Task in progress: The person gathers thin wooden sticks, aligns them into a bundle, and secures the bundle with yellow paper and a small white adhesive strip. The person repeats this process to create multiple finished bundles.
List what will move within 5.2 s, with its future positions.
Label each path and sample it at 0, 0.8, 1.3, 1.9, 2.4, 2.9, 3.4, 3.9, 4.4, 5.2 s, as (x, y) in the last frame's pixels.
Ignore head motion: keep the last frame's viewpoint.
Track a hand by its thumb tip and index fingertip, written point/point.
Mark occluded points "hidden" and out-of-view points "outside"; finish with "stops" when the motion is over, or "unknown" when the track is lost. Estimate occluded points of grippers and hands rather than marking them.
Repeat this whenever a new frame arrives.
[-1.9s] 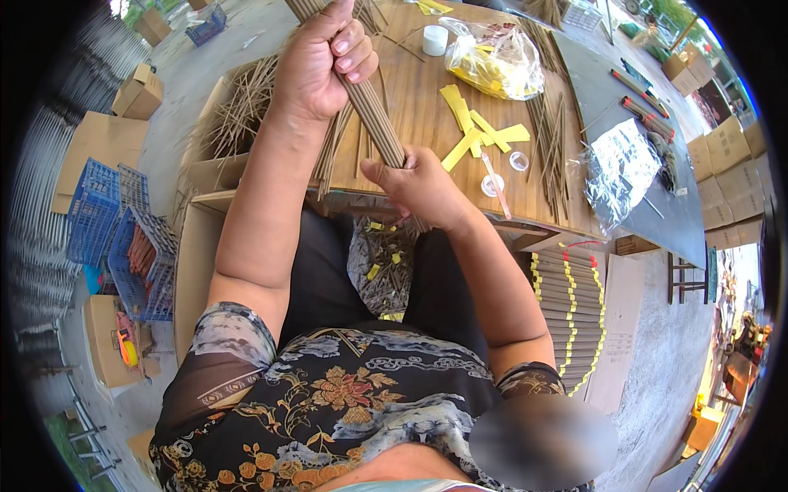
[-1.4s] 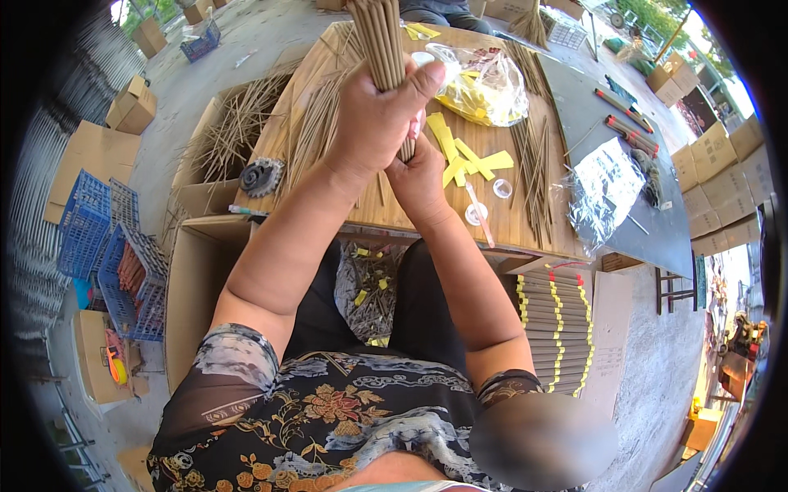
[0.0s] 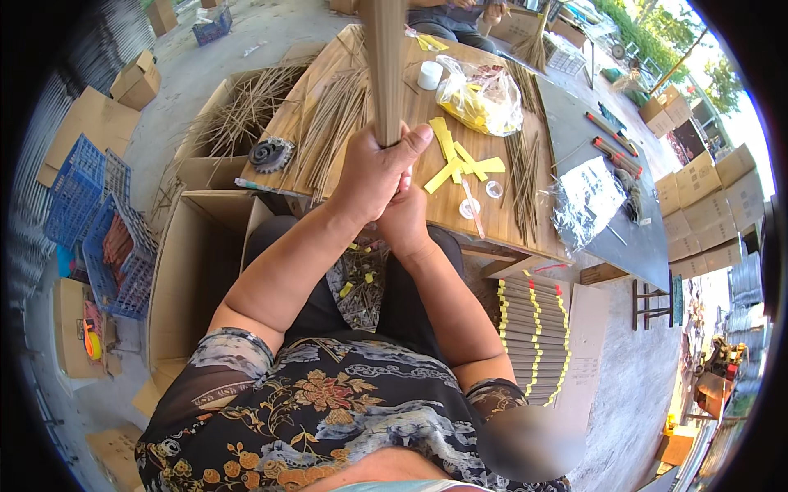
bundle of thin brown sticks: (389, 123) (363, 255) (359, 245) (355, 261) (345, 273) (340, 293) (359, 260) (353, 254) (340, 239) (330, 242)
yellow paper strip: (442, 176) (442, 176) (442, 176) (442, 176) (442, 176) (442, 176) (442, 176) (442, 176) (442, 176) (394, 202)
left hand: (426, 126)/(407, 146) (373, 291)/(361, 283) (360, 262)/(354, 239) (353, 289)/(345, 278) (362, 305)/(358, 295) (350, 304)/(346, 299) (326, 281)/(341, 312) (329, 271)/(339, 298) (315, 261)/(329, 286) (307, 260)/(322, 286)
right hand: (361, 186)/(366, 178) (371, 185)/(361, 214) (361, 185)/(373, 220) (372, 198)/(374, 230) (358, 201)/(360, 236) (366, 216)/(371, 255) (356, 214)/(362, 250) (358, 199)/(363, 227) (407, 165)/(428, 154) (414, 213)/(414, 207)

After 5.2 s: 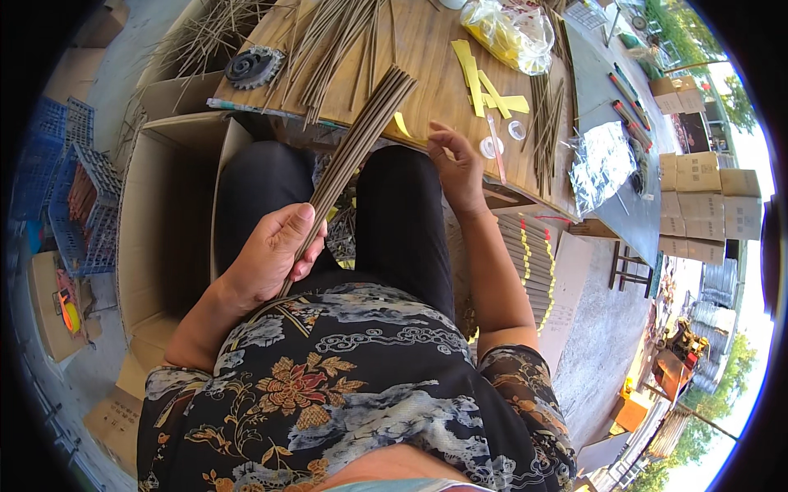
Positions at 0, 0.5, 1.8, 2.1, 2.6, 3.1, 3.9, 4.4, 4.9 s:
bundle of thin brown sticks: (335, 180) (336, 201) (339, 208) (340, 210) (343, 211) (338, 199) (336, 200) (359, 210) (375, 223)
yellow paper strip: (406, 128) (374, 211) (327, 226) (331, 228) (334, 228) (328, 219) (318, 215) (324, 230) (328, 232)
left hand: (306, 204)/(323, 235) (319, 211)/(334, 244) (315, 215)/(344, 240) (314, 214)/(347, 247) (322, 216)/(339, 249) (313, 214)/(336, 234) (318, 224)/(332, 199) (324, 231)/(317, 180) (337, 231)/(361, 263)
right hand: (431, 145)/(432, 137) (409, 204)/(413, 191) (331, 230)/(348, 228) (333, 230)/(353, 229) (337, 235)/(364, 231) (334, 232)/(362, 238) (336, 232)/(323, 241) (350, 250)/(328, 243) (358, 267)/(334, 227)

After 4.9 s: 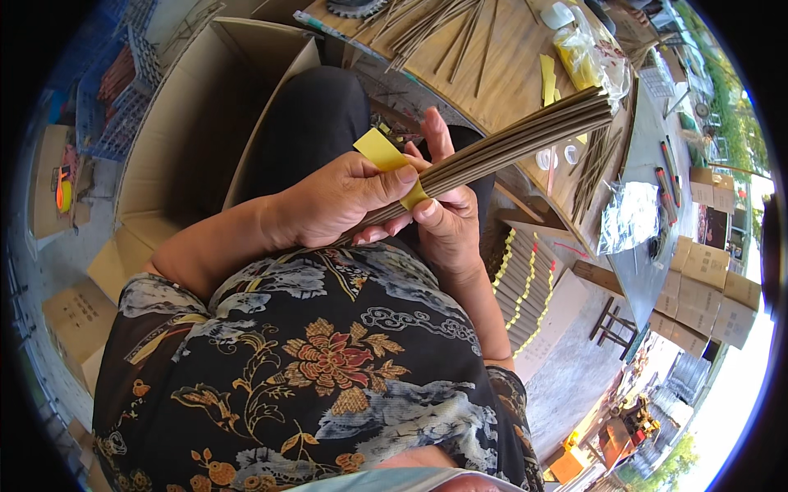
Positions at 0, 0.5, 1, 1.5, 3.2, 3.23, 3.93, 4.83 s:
bundle of thin brown sticks: (449, 173) (448, 175) (452, 180) (457, 181) (466, 158) (467, 159) (499, 80) (515, 102)
yellow paper strip: (396, 166) (394, 171) (402, 191) (405, 204) (429, 178) (429, 179) (474, 114) (497, 126)
flat white glue spatula: (550, 172) (550, 172) (550, 172) (550, 172) hidden hidden (559, 156) (570, 171)
left hand: (410, 167)/(418, 209) (418, 181)/(414, 211) (409, 196)/(427, 181) (417, 212)/(438, 182) (434, 193)/(446, 173) (435, 191)/(446, 177) (472, 97)/(481, 108) (495, 107)/(501, 124)
right hand: (419, 210)/(403, 164) (428, 183)/(429, 177) (430, 189)/(431, 180) (431, 192)/(430, 175) (434, 202)/(455, 166) (434, 204)/(456, 167) (543, 168)/(547, 183) (562, 184)/(556, 180)

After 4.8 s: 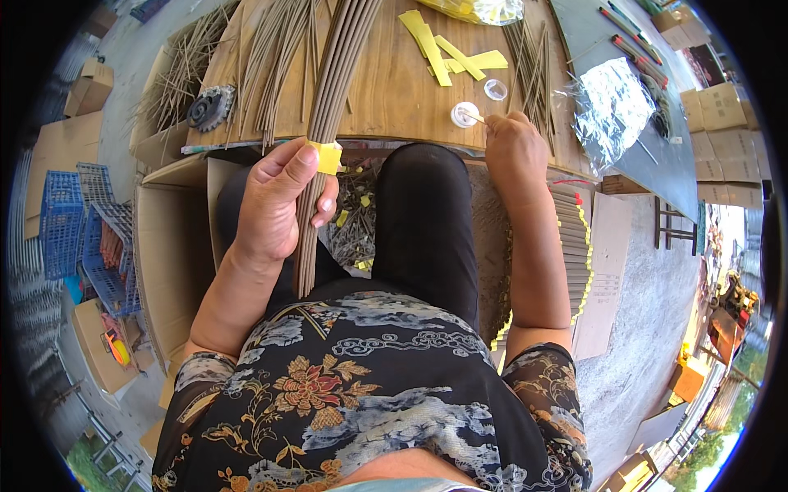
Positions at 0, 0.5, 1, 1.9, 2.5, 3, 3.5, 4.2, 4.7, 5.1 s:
bundle of thin brown sticks: (325, 121) (311, 107) (308, 103) (282, 130) (264, 143) (257, 137) (259, 134) (267, 128) (269, 133) (236, 155)
yellow paper strip: (325, 157) (313, 141) (311, 138) (279, 169) (265, 182) (264, 170) (265, 164) (273, 159) (273, 167) (243, 191)
flat white glue spatula: (477, 118) (483, 114) (481, 119) (315, 180) (296, 196) (309, 186) (302, 184) (324, 173) (318, 173) (306, 197)
left hand: (302, 148)/(333, 149) (289, 134)/(318, 135) (286, 132)/(317, 130) (252, 159)/(315, 157) (240, 179)/(296, 172) (231, 164)/(291, 160) (234, 160)/(297, 157) (246, 148)/(300, 148) (246, 156)/(303, 157) (211, 185)/(271, 183)
right hand: (496, 130)/(490, 129) (506, 124)/(501, 126) (507, 125)/(507, 129) (373, 194)/(359, 194) (360, 211)/(346, 210) (365, 211)/(356, 182) (363, 208)/(351, 179) (375, 201)/(369, 171) (373, 203)/(364, 174) (375, 211)/(370, 182)

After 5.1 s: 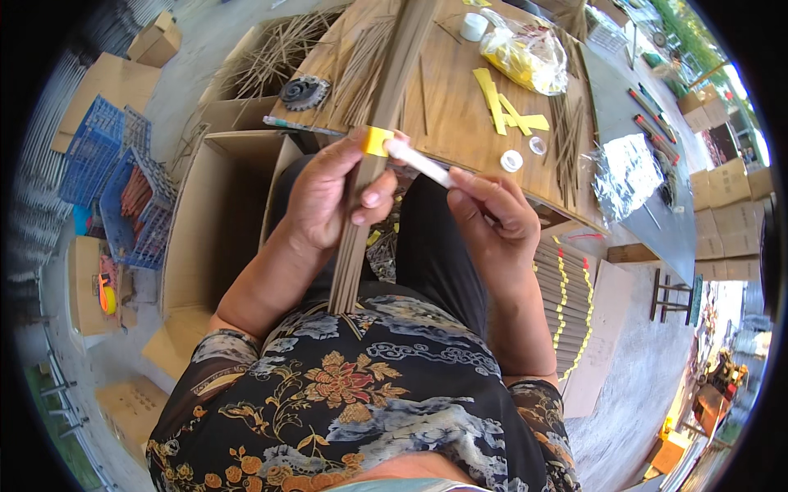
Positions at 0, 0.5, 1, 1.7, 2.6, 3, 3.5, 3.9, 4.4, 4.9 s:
bundle of thin brown sticks: (384, 113) (415, 111) (447, 133) (422, 170) (377, 109) (367, 123) (355, 184) (367, 196) (365, 215) (366, 199)
yellow paper strip: (377, 141) (410, 137) (441, 155) (407, 205) (378, 139) (379, 157) hidden hidden hidden hidden
flat white glue spatula: (421, 164) (511, 151) (517, 159) stops
left hand: (352, 126)/(401, 144) (393, 122)/(419, 139) (431, 145)/(444, 154) (381, 185)/(424, 210) (357, 133)/(398, 118) (339, 136)/(365, 91) (311, 83)/(330, 72) (303, 62)/(329, 60) (294, 59)/(303, 72) (324, 71)/(341, 74)
right hand: (462, 192)/(466, 169) (517, 167)/(518, 164) (436, 163)/(429, 150) (413, 214)/(399, 176) (408, 156)/(411, 91) (373, 195)/(369, 171) (340, 200)/(359, 176) (345, 201)/(366, 202) (344, 215)/(361, 212) (348, 210)/(363, 193)

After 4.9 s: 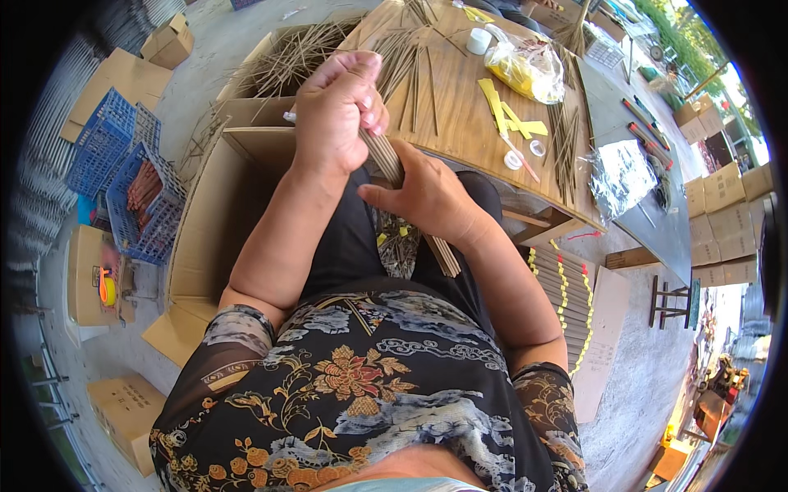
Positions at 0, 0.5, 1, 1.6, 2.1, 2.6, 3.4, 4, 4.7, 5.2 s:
bundle of thin brown sticks: (394, 172) (409, 160) (401, 155) (396, 180) (352, 256) (360, 263) (365, 237) (354, 192) (361, 194) (342, 215)
yellow paper strip: hidden hidden hidden hidden (322, 276) hidden hidden hidden hidden (315, 246)
yellow paper strip: (516, 121) (516, 121) (516, 121) (516, 121) (516, 121) (516, 121) (516, 121) (513, 119) (514, 79) (424, 187)
left hand: (371, 57)/(383, 62) (291, 61)/(352, 44) (437, 108)/(434, 109) (438, 156)/(437, 132) (429, 213)/(438, 207) (405, 206)/(411, 233) (406, 194)/(411, 223) (390, 158)/(393, 188) (395, 163)/(397, 186) (383, 171)/(387, 196)
right hand: (374, 185)/(387, 173) (386, 157)/(396, 148) (382, 169)/(389, 143) (431, 149)/(461, 111) (431, 177)/(440, 186) (411, 204)/(418, 202) (412, 216)/(410, 196) (513, 117)/(518, 116) (503, 83)/(508, 77) (429, 169)/(424, 180)

